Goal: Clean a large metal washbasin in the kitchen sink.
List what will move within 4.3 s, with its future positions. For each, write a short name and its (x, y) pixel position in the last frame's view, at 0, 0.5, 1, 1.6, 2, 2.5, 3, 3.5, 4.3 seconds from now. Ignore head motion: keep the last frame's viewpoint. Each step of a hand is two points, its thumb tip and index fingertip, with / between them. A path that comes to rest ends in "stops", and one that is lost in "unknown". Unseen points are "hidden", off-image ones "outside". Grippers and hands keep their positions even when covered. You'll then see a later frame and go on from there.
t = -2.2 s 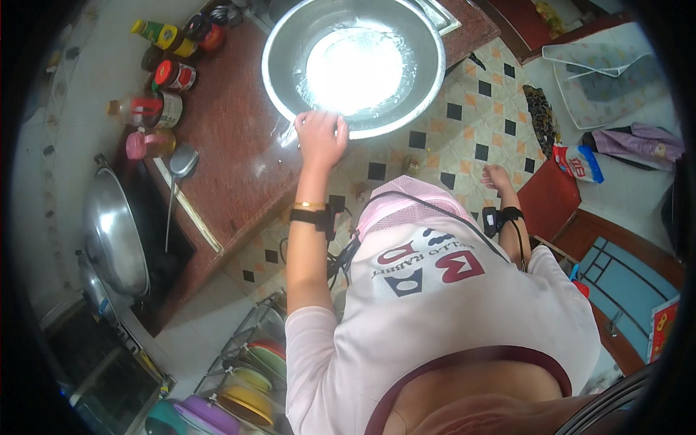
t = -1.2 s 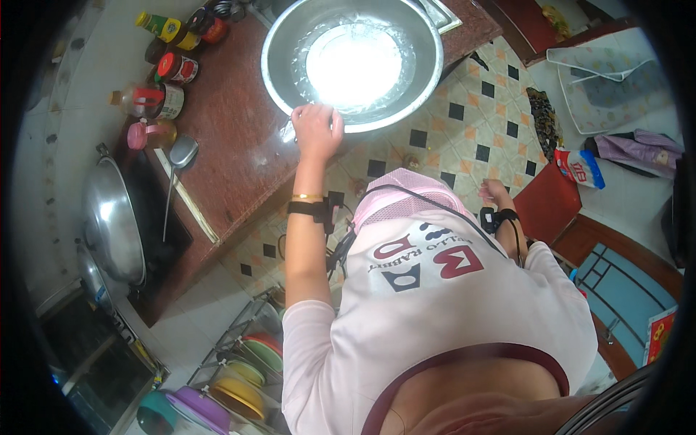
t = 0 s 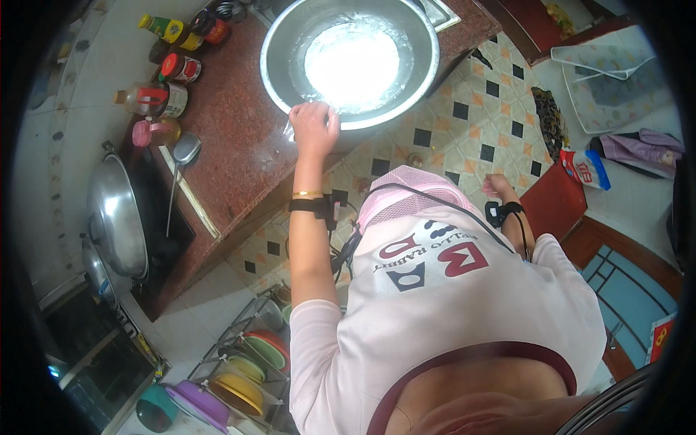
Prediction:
left hand: (332, 112)/(328, 115) (331, 112)/(329, 113) (331, 112)/(328, 114) (331, 112)/(329, 112) (330, 108)/(328, 113) (331, 108)/(329, 113) (332, 111)/(330, 113) (334, 110)/(330, 115) (358, 118)/(353, 103)
right hand: (485, 174)/(484, 181) (482, 172)/(482, 179) (482, 172)/(480, 180) (480, 176)/(482, 183) (486, 169)/(485, 178) (491, 178)/(487, 182) (493, 166)/(489, 175) (437, 92)/(444, 81) (383, 117)/(386, 108)

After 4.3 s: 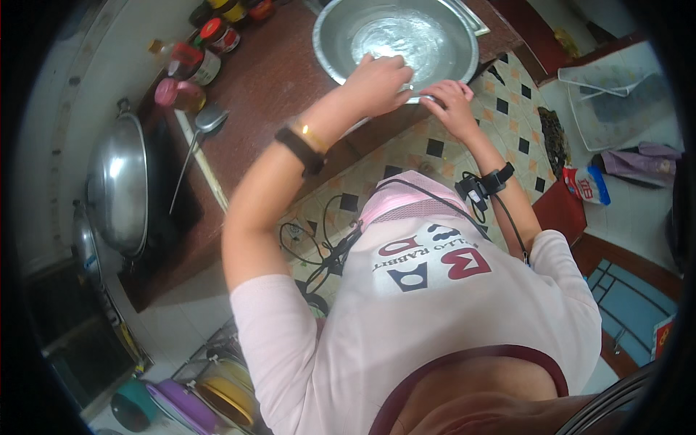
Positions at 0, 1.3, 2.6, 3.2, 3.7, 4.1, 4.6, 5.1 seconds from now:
left hand: (408, 95)/(404, 82) (563, 154)/(570, 118) (434, 62)/(425, 52) (386, 95)/(379, 90) stops

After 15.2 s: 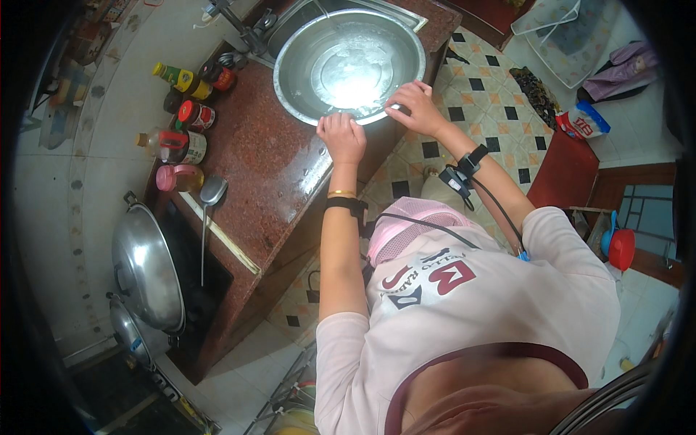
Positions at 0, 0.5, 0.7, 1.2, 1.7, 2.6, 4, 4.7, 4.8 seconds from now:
large round metal washbasin: (349, 67) (350, 68) (350, 69) (348, 69) (349, 78) (351, 87) (352, 68) stops
left hand: (355, 122)/(352, 122) (356, 122)/(353, 122) (356, 121)/(352, 122) (353, 126)/(354, 126) (354, 143)/(353, 139) (359, 153)/(354, 146) (355, 117)/(351, 114) (346, 113)/(342, 112) (347, 114)/(343, 112)
right hand: (388, 112)/(391, 108) (390, 112)/(393, 108) (390, 112)/(393, 108) (406, 97)/(399, 88) outside (266, 8)/(259, 14) (536, 240)/(533, 240) (528, 264)/(525, 264) (524, 258)/(522, 259)

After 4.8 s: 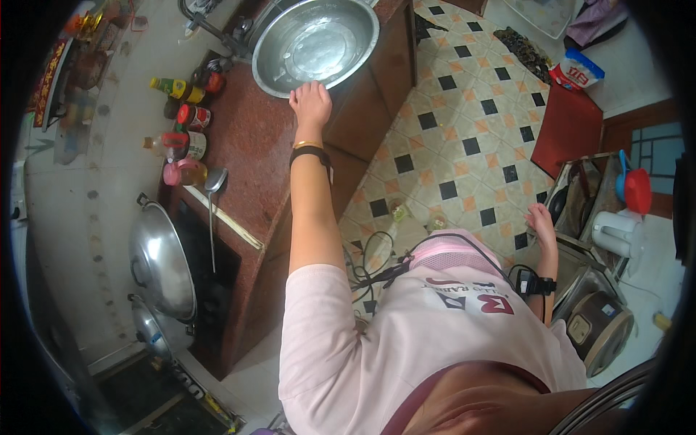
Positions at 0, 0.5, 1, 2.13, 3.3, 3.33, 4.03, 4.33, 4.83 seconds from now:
large round metal washbasin: (315, 47) (315, 47) (312, 46) (315, 46) (311, 45) (311, 46) (310, 55) (305, 65) (283, 92)
left hand: (320, 87)/(318, 87) (328, 86)/(324, 86) (331, 86)/(328, 86) (324, 95)/(323, 97) (333, 82)/(331, 86) (333, 83)/(331, 86) (326, 98)/(325, 100) (325, 107)/(323, 110) (306, 134)/(306, 136)
right hand: (532, 206)/(529, 207) (477, 137)/(479, 137) (404, 101)/(408, 97) (372, 61)/(367, 57) (371, 42)/(367, 45) (371, 43)/(367, 45) (369, 58)/(362, 58) (365, 64)/(357, 62) (343, 85)/(334, 83)

